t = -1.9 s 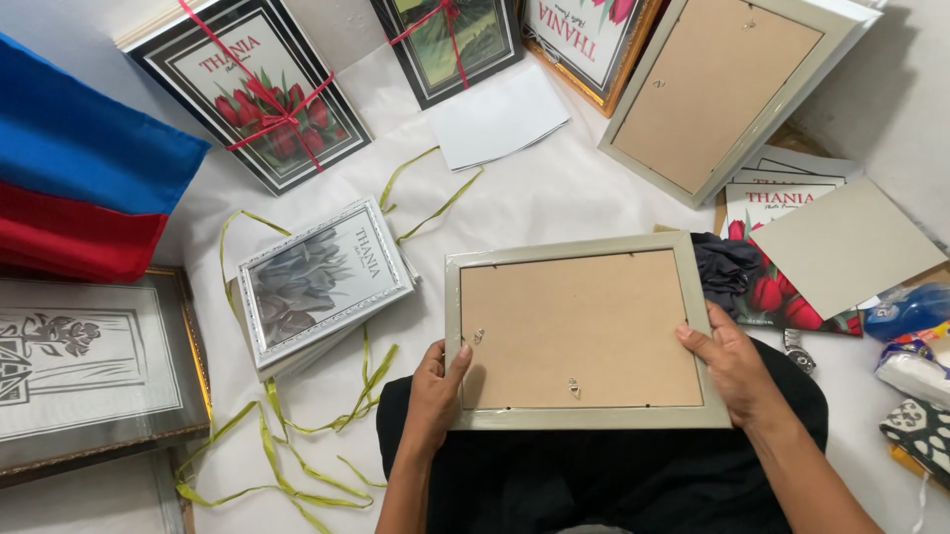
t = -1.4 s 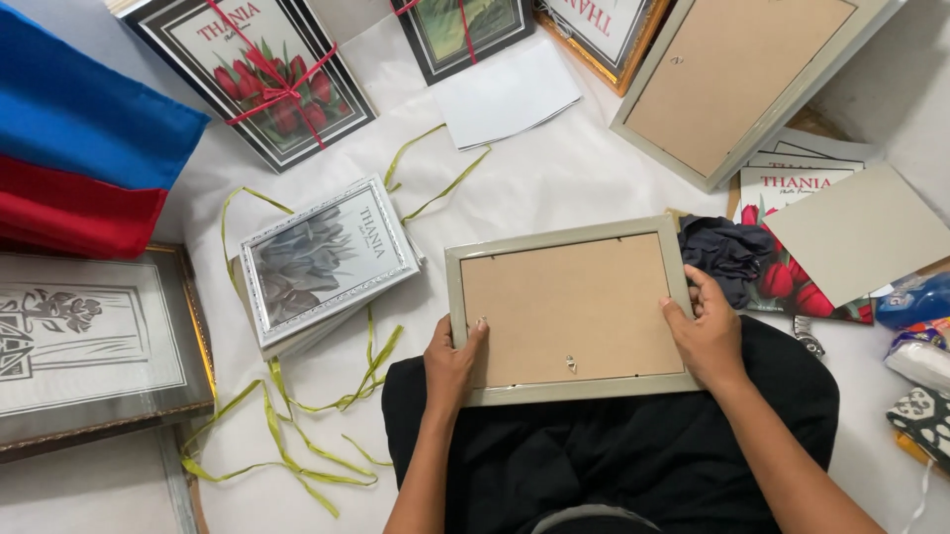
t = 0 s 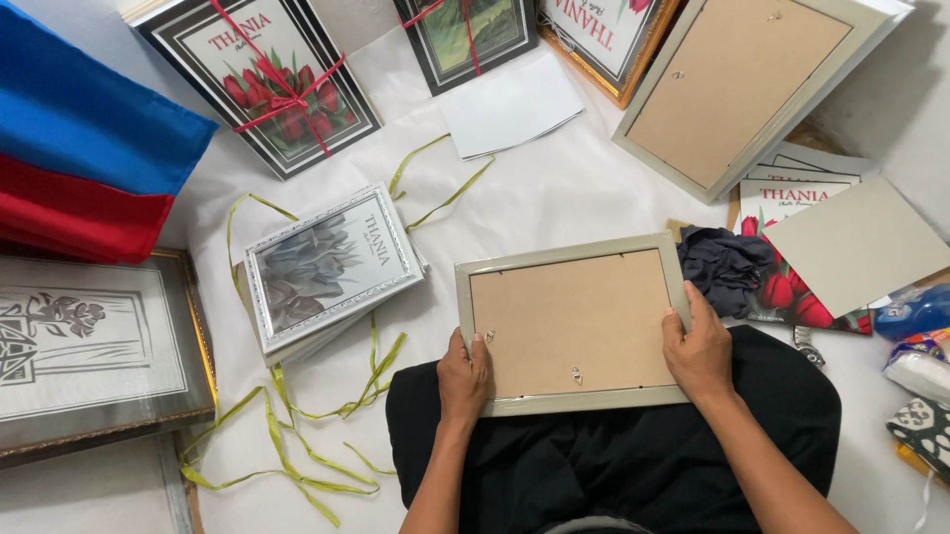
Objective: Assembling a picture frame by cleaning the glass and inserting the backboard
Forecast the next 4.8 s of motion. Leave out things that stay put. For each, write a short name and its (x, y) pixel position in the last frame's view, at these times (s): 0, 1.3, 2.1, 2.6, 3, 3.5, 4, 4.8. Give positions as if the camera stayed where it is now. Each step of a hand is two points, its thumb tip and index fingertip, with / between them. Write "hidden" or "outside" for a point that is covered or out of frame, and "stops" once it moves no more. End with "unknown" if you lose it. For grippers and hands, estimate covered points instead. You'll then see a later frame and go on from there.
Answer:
right hand: (672, 312)/(685, 282) (672, 312)/(685, 281) (673, 311)/(684, 280) (673, 312)/(686, 283) (672, 312)/(686, 281) (504, 346)/(507, 333) (481, 343)/(498, 346) (484, 340)/(499, 339)

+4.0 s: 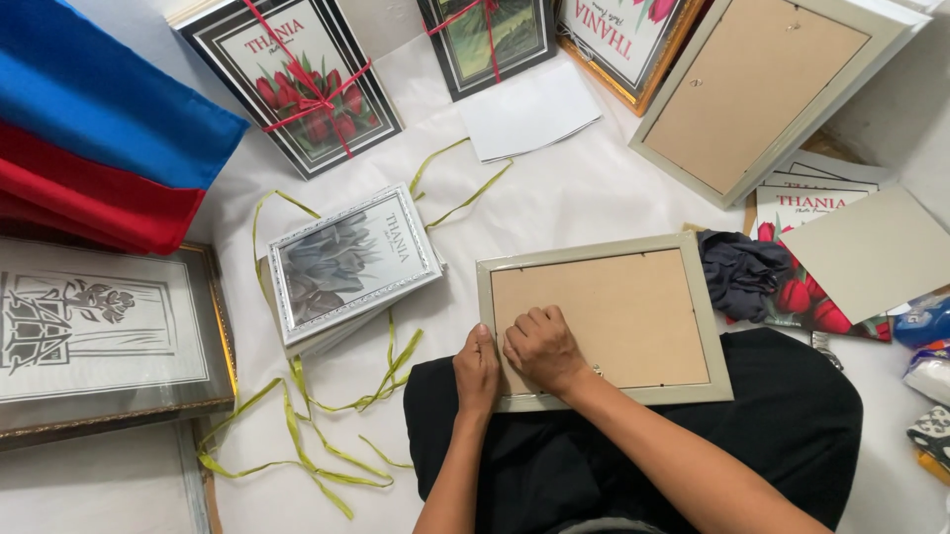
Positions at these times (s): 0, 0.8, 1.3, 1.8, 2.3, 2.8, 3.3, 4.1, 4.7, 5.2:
left hand: (481, 328)/(494, 329) (480, 330)/(493, 329) (484, 332)/(492, 327) (499, 334)/(498, 331) (493, 336)/(476, 324) (498, 342)/(482, 340) (502, 339)/(496, 337) (502, 333)/(501, 345) stops
right hand: (500, 336)/(516, 339) (502, 335)/(517, 334) (502, 340)/(516, 335) (604, 289)/(620, 275) (677, 306)/(684, 301) (680, 310)/(686, 286) (688, 307)/(683, 284) stops

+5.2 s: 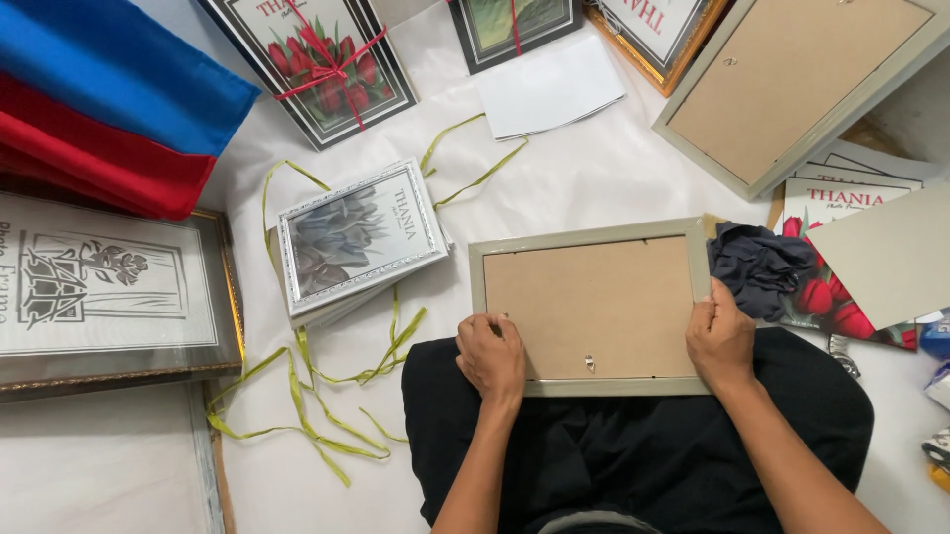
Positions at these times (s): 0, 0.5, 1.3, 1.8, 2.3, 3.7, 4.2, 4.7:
brown backboard: (588, 310) (589, 309) (591, 311) (578, 314) (478, 187) (510, 158) stops
left hand: (503, 317)/(502, 327) (509, 312)/(486, 304) (497, 287)/(486, 299) (476, 299)/(485, 312) (424, 247)/(426, 240) (482, 242)/(465, 250) (480, 285)/(498, 309) (476, 284)/(500, 303)
right hand: (706, 301)/(700, 279) (703, 304)/(699, 280) (706, 301)/(696, 280) (708, 302)/(697, 284) (703, 302)/(698, 282) (699, 298)/(697, 280) (640, 325)/(661, 297) (641, 376)/(644, 382)

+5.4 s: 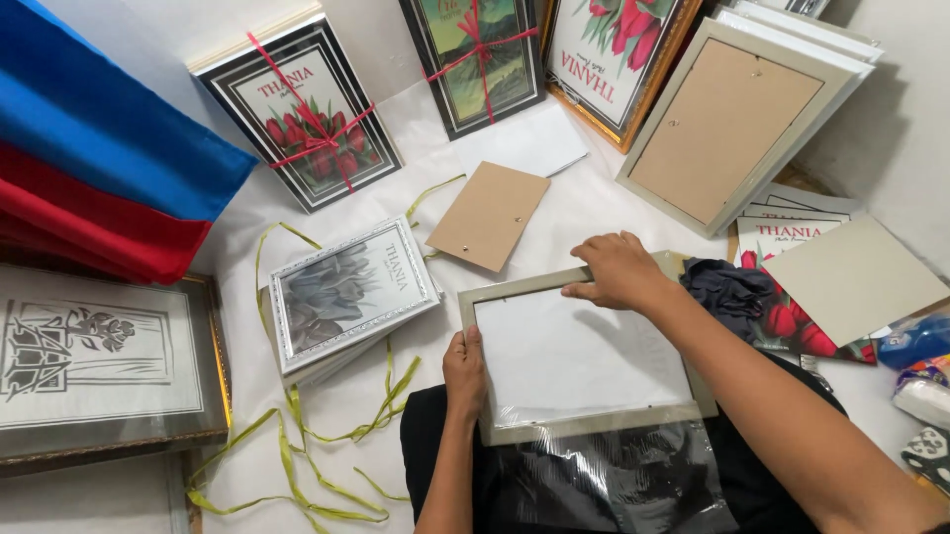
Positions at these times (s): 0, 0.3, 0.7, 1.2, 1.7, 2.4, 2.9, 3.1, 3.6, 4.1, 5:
grey-beige picture frame: (582, 352) (589, 350) (601, 347) (603, 340) (582, 298) (602, 376) (600, 379) (594, 378) (595, 381) (582, 372) (586, 366)
white paper insert: (582, 353) (583, 348) (594, 342) (600, 335) (586, 292) (613, 369) (614, 373) (604, 372) (596, 373) (581, 363) (568, 360)
left hand: (469, 328)/(481, 347) (480, 328)/(484, 342) (578, 452)/(599, 480) (586, 414)/(578, 410) (534, 311)/(507, 311) (587, 305)/(566, 295) (594, 306)/(576, 297) (593, 310)/(574, 297) (483, 352)/(471, 375) (481, 334)/(487, 353) (472, 331)/(488, 347)
right hand: (565, 290)/(577, 256) (565, 292)/(584, 280) (586, 285)/(610, 283) (597, 277)/(624, 275) (629, 278)/(648, 275) (605, 475)/(598, 475) (668, 329)/(699, 314) (662, 323)/(687, 325) (659, 330)/(687, 331) (644, 340)/(687, 309) (598, 378)/(594, 353)

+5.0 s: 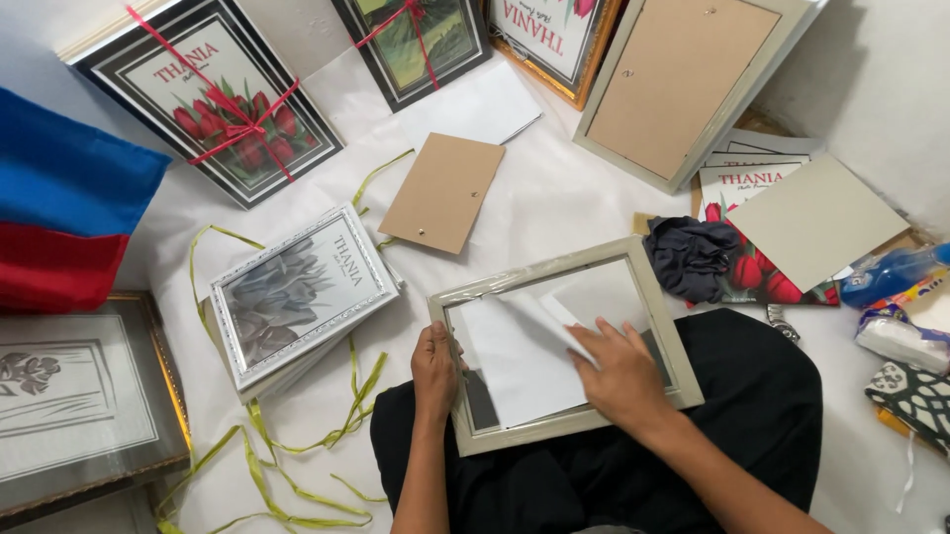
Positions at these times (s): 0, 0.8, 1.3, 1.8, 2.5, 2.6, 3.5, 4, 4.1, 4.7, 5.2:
white paper insert: (534, 353) (732, 212) (755, 265) stops
paintbrush with orange-tipped handle: hidden hidden hidden (660, 222) (733, 176) (734, 211) (695, 226) (682, 238) (691, 239) (553, 389) (542, 389)
left hand: (436, 322)/(456, 335) (454, 324)/(459, 335) (458, 324)/(456, 343) (455, 323)/(451, 334) (457, 332)/(456, 329) (458, 332)/(456, 331) (449, 312)/(440, 309) (423, 303)/(430, 300) (426, 311)/(430, 308) (446, 324)/(435, 312) (444, 320)/(439, 312)
right hand: (571, 356)/(565, 331) (746, 231)/(814, 212) (645, 296)/(646, 290) (643, 236)/(651, 216) (808, 157)/(763, 158) (837, 176)/(765, 193) (686, 249)/(688, 230) (672, 263)/(681, 236) (685, 259)/(697, 233) (568, 382)/(560, 373) (559, 391)/(552, 377)

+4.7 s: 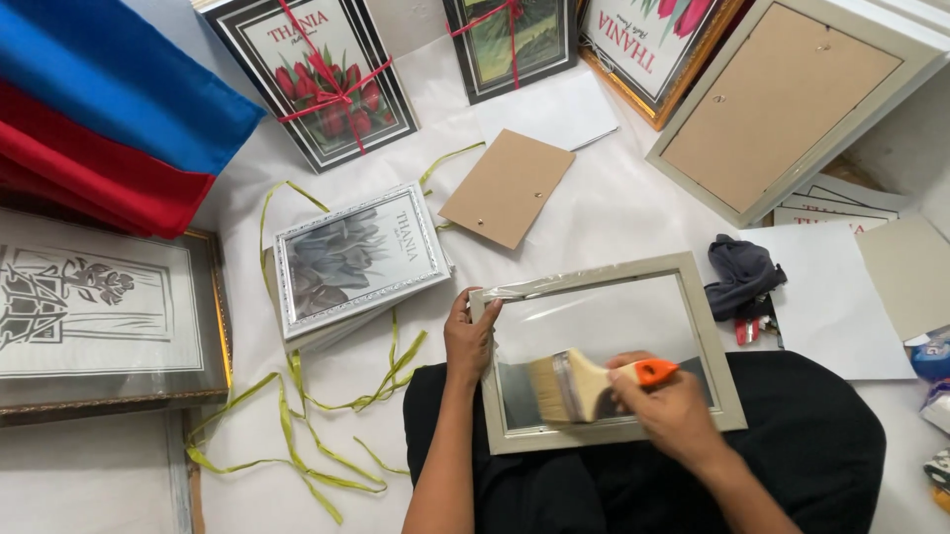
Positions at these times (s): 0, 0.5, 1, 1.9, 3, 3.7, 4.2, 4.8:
paintbrush with orange-tipped handle: (597, 384) (593, 379) (711, 316) (580, 384) (565, 384) (585, 368) (564, 339) (617, 362)
right hand: (614, 380)/(606, 370) (610, 383)/(604, 370) (735, 312)/(731, 313) (593, 387)/(588, 377) (557, 408)/(552, 357) (574, 382)/(572, 345) (548, 355)/(545, 315) (600, 373)/(607, 332)

